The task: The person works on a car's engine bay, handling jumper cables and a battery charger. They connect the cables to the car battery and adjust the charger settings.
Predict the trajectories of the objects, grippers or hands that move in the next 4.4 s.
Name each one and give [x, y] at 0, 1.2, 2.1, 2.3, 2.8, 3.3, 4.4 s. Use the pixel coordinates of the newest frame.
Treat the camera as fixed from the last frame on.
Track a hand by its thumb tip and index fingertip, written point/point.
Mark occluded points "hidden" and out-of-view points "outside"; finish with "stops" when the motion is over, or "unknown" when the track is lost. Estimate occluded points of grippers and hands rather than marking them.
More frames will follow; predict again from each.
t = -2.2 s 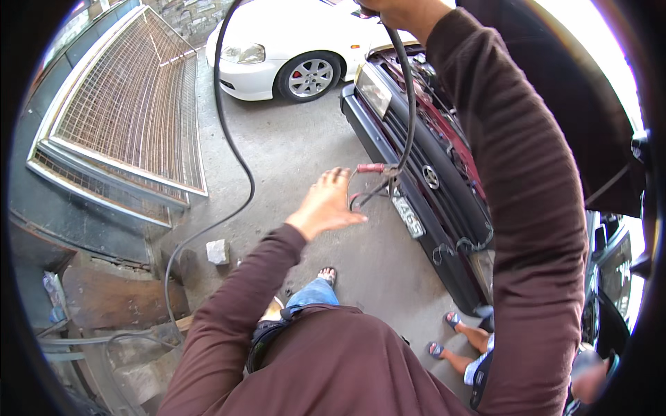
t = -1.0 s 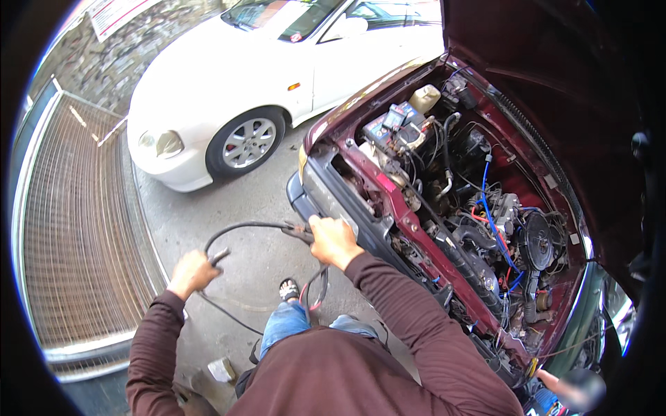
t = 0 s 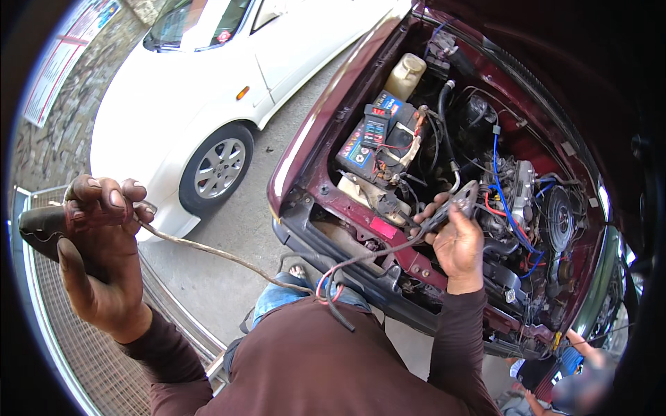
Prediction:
black jumper cable with clamps: [328, 279] [431, 300] [422, 204] [397, 204] [378, 255] [412, 264] [447, 288]
left hand: [58, 253]/[86, 196] [216, 149]/[241, 151] [510, 146]/[506, 127] [505, 187]/[506, 157] [319, 254]/[316, 238] [288, 206]/[288, 190] [232, 184]/[233, 178]
right hand: [455, 204]/[438, 197] [420, 178]/[426, 174] [514, 131]/[503, 126] [515, 163]/[505, 148] [444, 127]/[448, 134] [431, 109]/[435, 129] [441, 119]/[451, 118]

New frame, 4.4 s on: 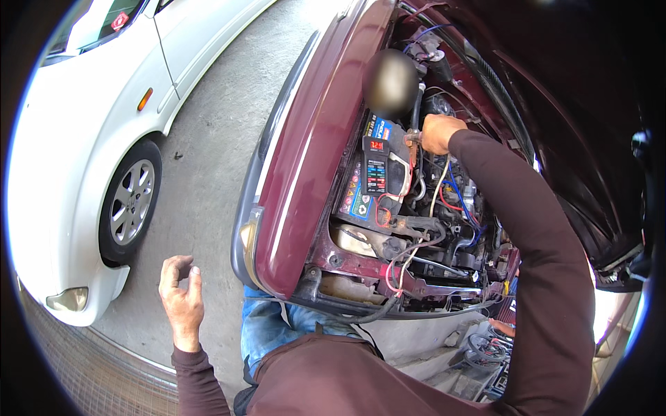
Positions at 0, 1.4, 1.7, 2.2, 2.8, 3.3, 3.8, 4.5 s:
black jumper cable with clamps: [404, 266] [296, 346] stops
left hand: [194, 270]/[191, 262] [366, 304]/[364, 302] [391, 344]/[387, 343] [413, 381]/[411, 380] [426, 403]/[424, 401] outside [432, 408]/[429, 408] [454, 404]/[452, 402]
right hand: [428, 143]/[433, 137] [382, 401]/[377, 402] outside outside unknown

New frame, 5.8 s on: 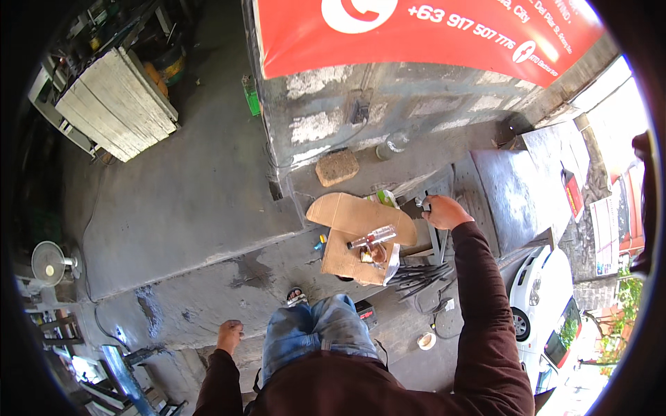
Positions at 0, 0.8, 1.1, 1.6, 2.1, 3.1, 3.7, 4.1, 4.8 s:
reddish power cord with black plug: hidden [460, 199] [441, 191] [389, 179] [395, 200] [430, 198] [411, 180] stops
left hand: [240, 325]/[241, 325] [203, 298]/[201, 300] [221, 258]/[219, 256] [319, 231]/[318, 241] [347, 164]/[366, 166] [197, 354]/[200, 356] [220, 235]/[222, 232] [227, 273]/[225, 276] [279, 240]/[276, 238]
right hand: [424, 213]/[426, 203] [426, 187]/[435, 188] [404, 183]/[408, 183] [416, 173]/[415, 168] [422, 229]/[422, 203] [350, 139]/[360, 144] [393, 203]/[399, 192] [532, 254]/[519, 241] [508, 247]/[497, 241]

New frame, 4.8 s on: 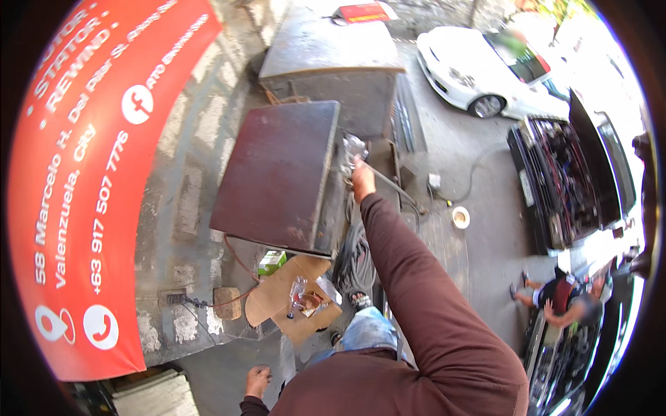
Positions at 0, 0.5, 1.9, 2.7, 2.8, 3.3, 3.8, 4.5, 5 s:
test light with green wire: hidden hidden [554, 191] [554, 191] [554, 191] [554, 191] [552, 195] [566, 212] [571, 238]
left hand: [267, 372]/[268, 370] [247, 353]/[247, 355] [402, 276]/[399, 277] [437, 241]/[434, 240] [441, 237]/[436, 237] [503, 185]/[500, 185] [539, 183]/[538, 182] [563, 189]/[562, 190] [563, 227]/[559, 228]
right hand: [354, 158]/[348, 164] [435, 406]/[433, 406] [460, 349]/[457, 351] [499, 277]/[496, 281] [503, 269]/[500, 273] [544, 221]/[544, 222] [557, 190]/[559, 194] [572, 204]/[574, 206] [575, 222]/[577, 226]

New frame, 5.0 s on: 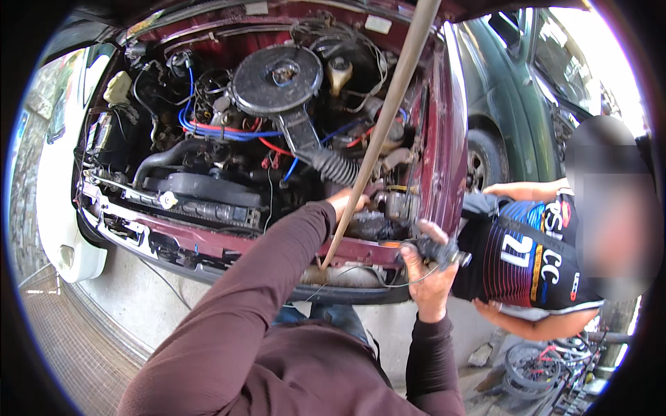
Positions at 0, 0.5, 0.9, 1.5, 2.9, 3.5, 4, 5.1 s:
test light with green wire: [435, 251] [424, 226] [418, 204] [424, 205] [413, 203] [306, 305] [205, 224] [189, 255]
left hand: [371, 201]/[367, 205] [373, 188]/[381, 192] [373, 183]/[384, 189] [376, 184]/[385, 189] [375, 183]/[385, 188] [235, 206]/[244, 195] [178, 271]/[175, 263] [162, 279]/[160, 269]
right hand: [402, 249]/[421, 227] [404, 222]/[417, 207] [402, 200]/[412, 187] [404, 200]/[414, 188] [396, 201]/[406, 192] [322, 315]/[316, 282] [211, 239]/[219, 219] [270, 67]/[279, 69]

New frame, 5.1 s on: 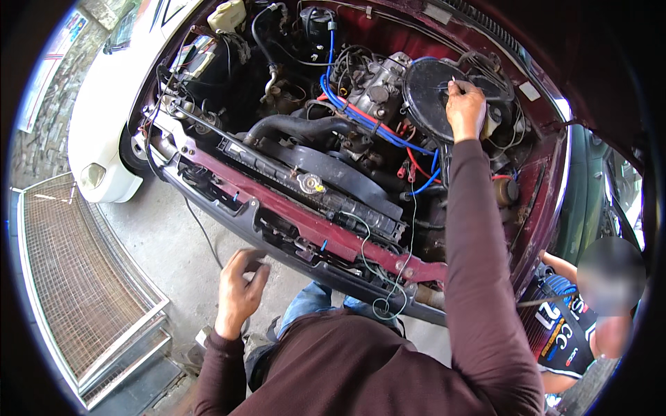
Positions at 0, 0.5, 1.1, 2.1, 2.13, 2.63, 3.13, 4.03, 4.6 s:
short blue wire with terminals: [454, 85] [428, 282] [509, 292] [490, 247] [490, 245] [482, 229] stops
left hand: [266, 269]/[263, 256] [414, 256]/[417, 260] [462, 263]/[455, 265] [477, 221]/[482, 229] [481, 221]/[485, 230] stops
right hand: [445, 85]/[448, 90] [444, 271]/[435, 268] [509, 290]/[501, 288] [495, 235]/[497, 234] [495, 235]/[497, 234] [489, 228]/[493, 226] [490, 228]/[495, 229] [492, 225]/[495, 223] [492, 235]/[492, 232]

